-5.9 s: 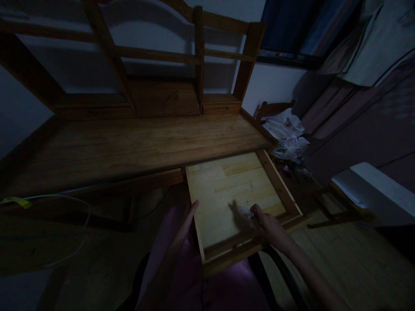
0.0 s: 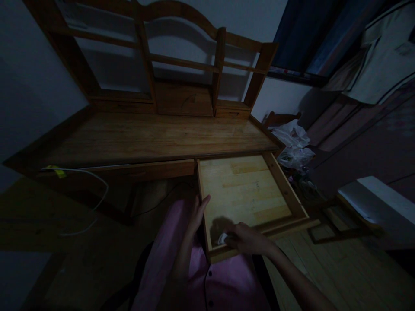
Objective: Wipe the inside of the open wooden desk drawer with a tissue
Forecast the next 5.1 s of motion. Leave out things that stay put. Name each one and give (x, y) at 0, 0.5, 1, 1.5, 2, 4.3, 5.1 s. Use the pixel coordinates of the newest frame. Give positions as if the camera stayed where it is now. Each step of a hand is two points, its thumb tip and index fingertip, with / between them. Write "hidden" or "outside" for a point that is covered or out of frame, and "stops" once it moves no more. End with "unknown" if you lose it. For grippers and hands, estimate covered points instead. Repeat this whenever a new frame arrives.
white tissue: (222, 238) (231, 215) (229, 219) (223, 235) (229, 221) (239, 205) (240, 204)
left hand: (208, 197)/(204, 192) (208, 196)/(203, 193) (208, 196)/(205, 192) (208, 196)/(205, 193) (208, 196)/(205, 192) (227, 196)/(226, 194) (245, 203)/(242, 205)
right hand: (229, 240)/(222, 240) (239, 219)/(231, 217) (236, 220)/(229, 216) (227, 236)/(219, 232) (230, 221)/(225, 222) (250, 204)/(248, 205) (247, 215)/(241, 207)

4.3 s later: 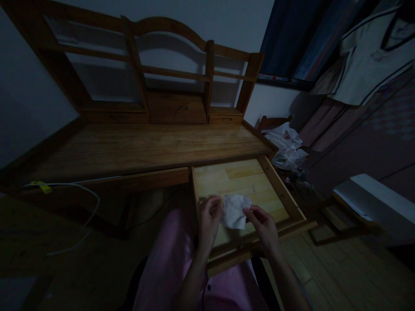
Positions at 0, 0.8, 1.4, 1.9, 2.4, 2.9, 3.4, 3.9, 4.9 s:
white tissue: (235, 212) (235, 211) (235, 208) (246, 207) (249, 205) (236, 217) (240, 206) (244, 206) (245, 222)
left hand: (222, 203)/(221, 201) (239, 210)/(238, 211) (238, 215)/(241, 212) unknown
right hand: (245, 210)/(244, 211) (243, 222)/(236, 215) (243, 217)/(240, 213) (267, 204)/(265, 205) (268, 205)/(264, 207) (237, 214)/(237, 205) (264, 204)/(261, 204) (279, 203)/(276, 204) (246, 218)/(242, 214)

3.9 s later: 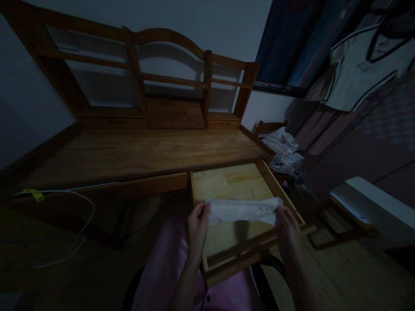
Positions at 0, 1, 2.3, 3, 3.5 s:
white tissue: (243, 211) (245, 227) (241, 238) (242, 231) (242, 242)
left hand: (210, 204)/(211, 206) (235, 219)/(237, 220) (237, 225)/(241, 224) (238, 224)/(244, 224) (240, 226)/(247, 224)
right hand: (278, 207)/(275, 209) (246, 223)/(242, 219) (250, 221)/(247, 225) (251, 226)/(248, 227) (250, 222)/(247, 227)

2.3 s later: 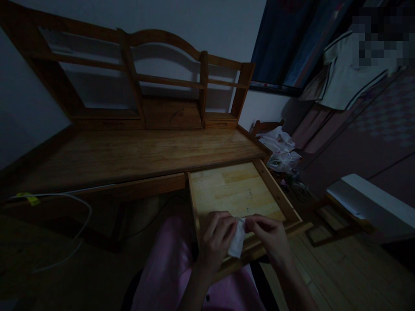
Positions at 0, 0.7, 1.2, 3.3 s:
white tissue: (237, 237) (238, 229) (239, 240) (256, 222)
left hand: (234, 224)/(238, 222) (235, 223)/(241, 223) (237, 225)/(244, 222) (241, 237)/(249, 225)
right hand: (247, 220)/(243, 224) (247, 225)/(244, 226) (246, 220)/(244, 226) (267, 205)/(262, 208)

